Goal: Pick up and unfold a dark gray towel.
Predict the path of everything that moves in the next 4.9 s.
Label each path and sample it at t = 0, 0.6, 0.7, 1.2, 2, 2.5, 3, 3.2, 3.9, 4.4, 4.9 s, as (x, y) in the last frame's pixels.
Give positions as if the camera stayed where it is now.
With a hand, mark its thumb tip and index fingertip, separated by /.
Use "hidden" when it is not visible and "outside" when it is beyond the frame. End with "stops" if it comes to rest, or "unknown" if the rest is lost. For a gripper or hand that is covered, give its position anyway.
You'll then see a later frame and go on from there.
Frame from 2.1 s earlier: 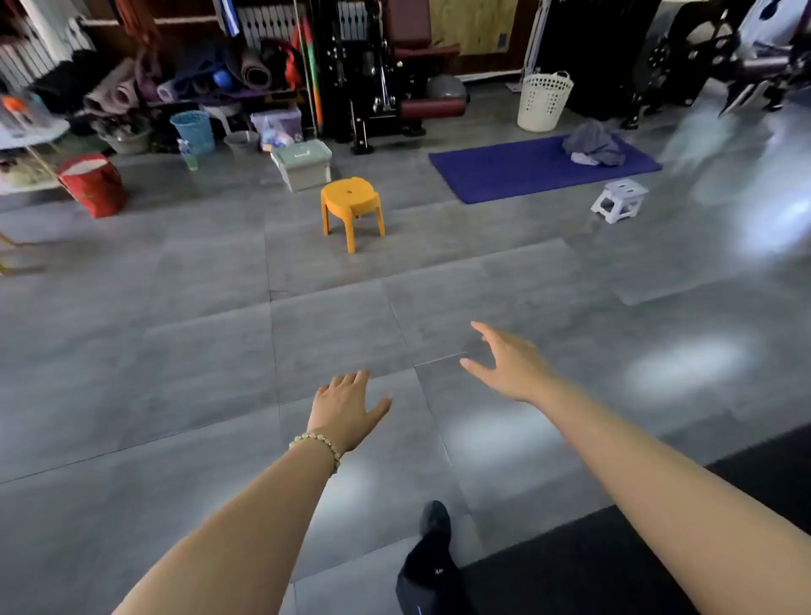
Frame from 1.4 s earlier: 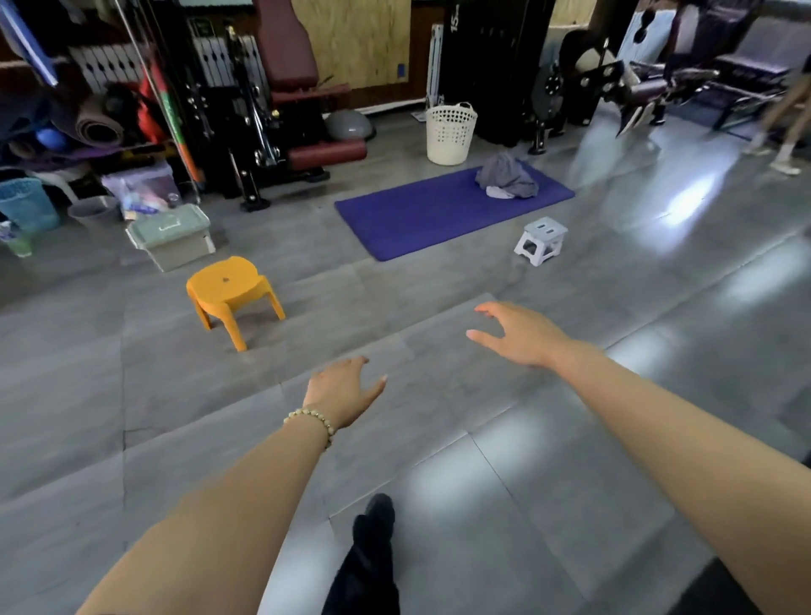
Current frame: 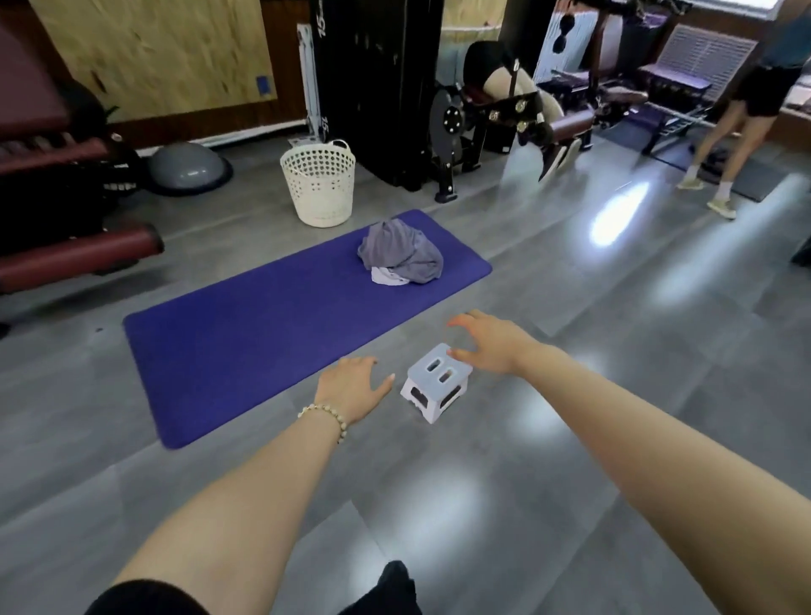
dark gray towel with white logo: (393, 243) (393, 243) (393, 243) (393, 243) (393, 243) (393, 243) (377, 234) (369, 235) (355, 253) (348, 253) (351, 261)
left hand: (392, 373)/(375, 360) (406, 230)/(390, 234) (401, 216)/(386, 221) (358, 159)/(348, 163) (368, 205)/(359, 206) (366, 256)/(359, 255) (362, 250)/(358, 250) (353, 234)/(352, 229) (343, 216)/(341, 225) (343, 225)/(344, 237) (297, 223)/(300, 229)
right hand: (447, 348)/(447, 320) (447, 200)/(441, 190) (438, 190)/(431, 181) (389, 155)/(386, 153) (390, 202)/(393, 195) (395, 245)/(408, 238) (369, 241)/(367, 241) (359, 232)/(364, 240) (363, 229)/(365, 234) (352, 214)/(356, 218) (368, 240)/(369, 247)

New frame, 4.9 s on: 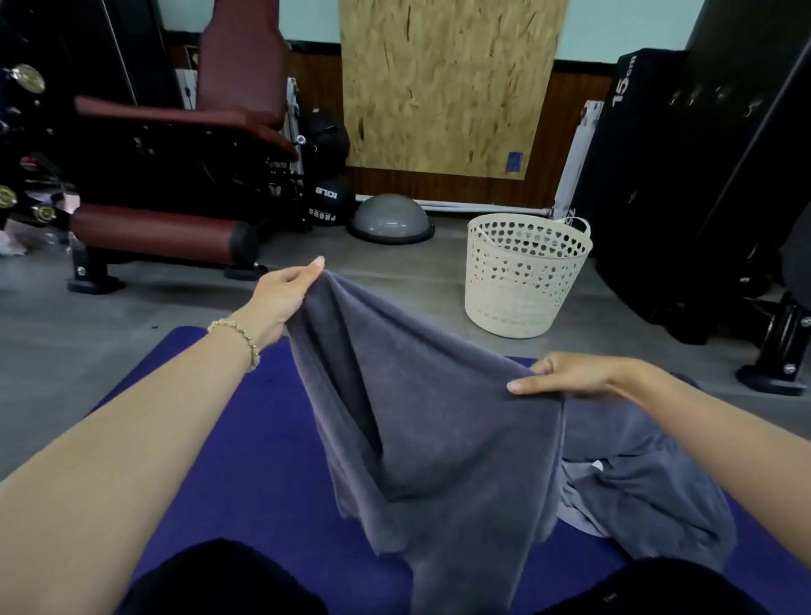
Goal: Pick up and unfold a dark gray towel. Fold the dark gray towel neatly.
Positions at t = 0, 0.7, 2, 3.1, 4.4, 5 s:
dark gray towel with white logo: (437, 425) (386, 321) (364, 448) (387, 449) (408, 468) (404, 472)
left hand: (329, 255)/(332, 275) (299, 251)/(305, 273) (440, 423)/(436, 443) (474, 408)/(471, 420) (518, 519)/(512, 527) (503, 525)/(499, 527)
right hand: (506, 398)/(511, 415) (456, 279)/(456, 300) (454, 435)/(436, 456) (476, 421)/(486, 422) (529, 503)/(529, 512) (530, 523)/(541, 514)

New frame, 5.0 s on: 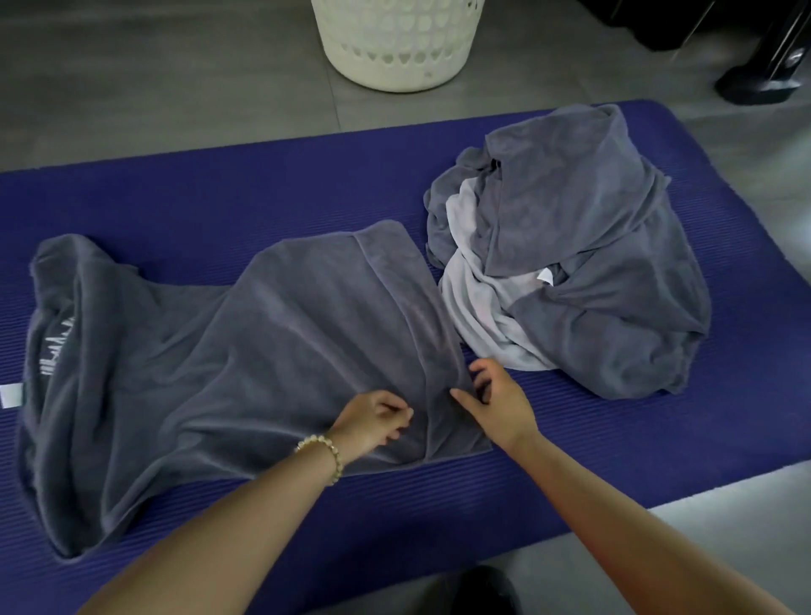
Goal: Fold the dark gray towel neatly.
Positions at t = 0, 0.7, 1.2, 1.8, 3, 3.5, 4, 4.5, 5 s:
dark gray towel with white logo: (253, 368) (253, 378) (180, 369) (87, 419) (33, 458) outside (39, 462) (111, 421) (129, 395)
left hand: (412, 411)/(408, 408) (43, 442)/(36, 457) outside/(41, 407) outside outside outside outside (6, 348)/(4, 319) (2, 284)/(9, 287)
right hand: (452, 392)/(467, 372) (159, 376)/(174, 329) (28, 379)/(78, 330) outside outside outside outside (152, 324)/(159, 317) (137, 256)/(142, 258)

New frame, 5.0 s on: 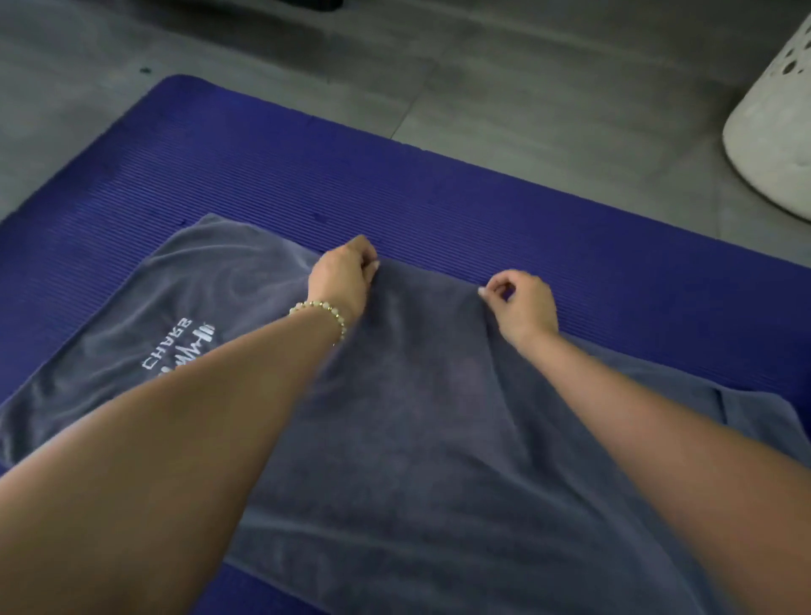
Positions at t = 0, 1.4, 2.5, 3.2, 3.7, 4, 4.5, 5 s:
dark gray towel with white logo: (405, 431) (473, 460) (263, 412) (245, 465) (265, 543) (313, 534) (335, 507) (353, 470)
left hand: (366, 259)/(365, 261) outside/(645, 554) (38, 461)/(24, 467) (23, 391)/(19, 412) (254, 398)/(281, 437) (318, 422)/(373, 434) (247, 349)/(302, 355) (263, 453)/(257, 467)
right hand: (481, 287)/(486, 292) outside (83, 458)/(97, 427) (140, 437)/(159, 426) (236, 433)/(239, 440) (322, 406)/(353, 421) (350, 493)/(375, 479) (423, 474)/(424, 438)

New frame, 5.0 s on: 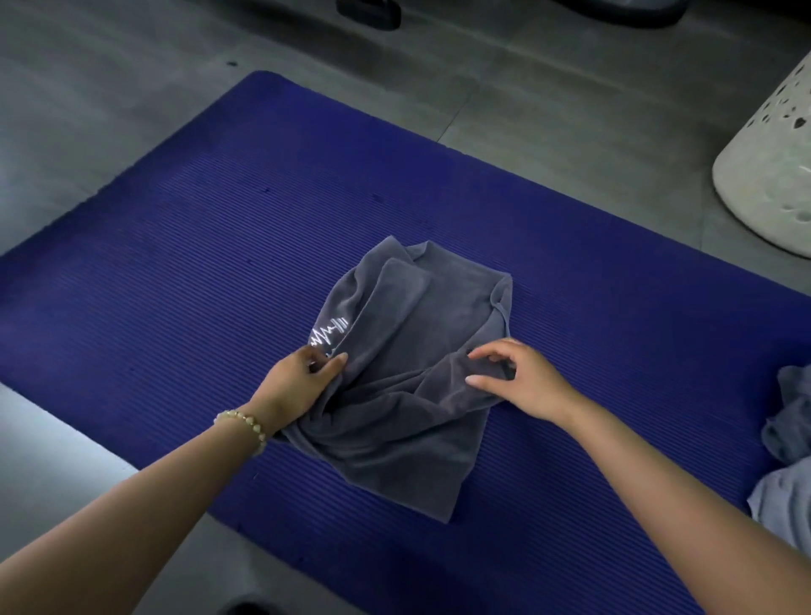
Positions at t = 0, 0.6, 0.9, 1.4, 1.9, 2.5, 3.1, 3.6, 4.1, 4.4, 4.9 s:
dark gray towel with white logo: (412, 374) (414, 371) (414, 378) (414, 382) (417, 383) (426, 381) outside hidden hidden outside outside
left hand: (347, 354)/(335, 370) (379, 336)/(370, 335) (407, 439)/(395, 450) (411, 360)/(409, 365) (422, 352)/(427, 358) (463, 353)/(461, 356) unknown
right hand: (465, 378)/(466, 356) (463, 369)/(472, 379) (438, 348)/(444, 361) (437, 362)/(437, 337) (441, 359)/(444, 352) (458, 341)/(443, 319) unknown

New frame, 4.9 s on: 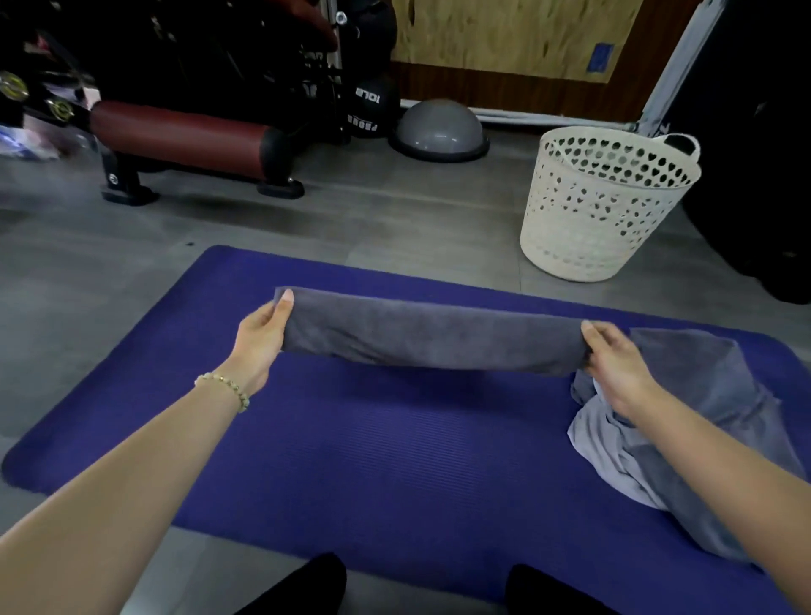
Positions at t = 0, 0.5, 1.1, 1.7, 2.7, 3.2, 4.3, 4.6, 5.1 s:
dark gray towel with white logo: (431, 336) (409, 428) (407, 436) (407, 438) (408, 413) (408, 414) (408, 418) (435, 402) (450, 414)
left hand: (292, 292)/(305, 304) (313, 412)/(316, 417) (333, 380)/(326, 385) (332, 376)/(321, 370) (345, 362)/(341, 361) (338, 393)/(333, 406) (339, 415)/(334, 418) (425, 392)/(422, 375) (442, 423)/(432, 398)
right hand: (583, 324)/(573, 329) (511, 428)/(508, 434) (482, 387)/(489, 388) (487, 377)/(495, 378) (482, 373)/(482, 372) (481, 405)/(487, 411) (467, 436)/(469, 414) (477, 417)/(470, 419) (479, 402)/(482, 414)

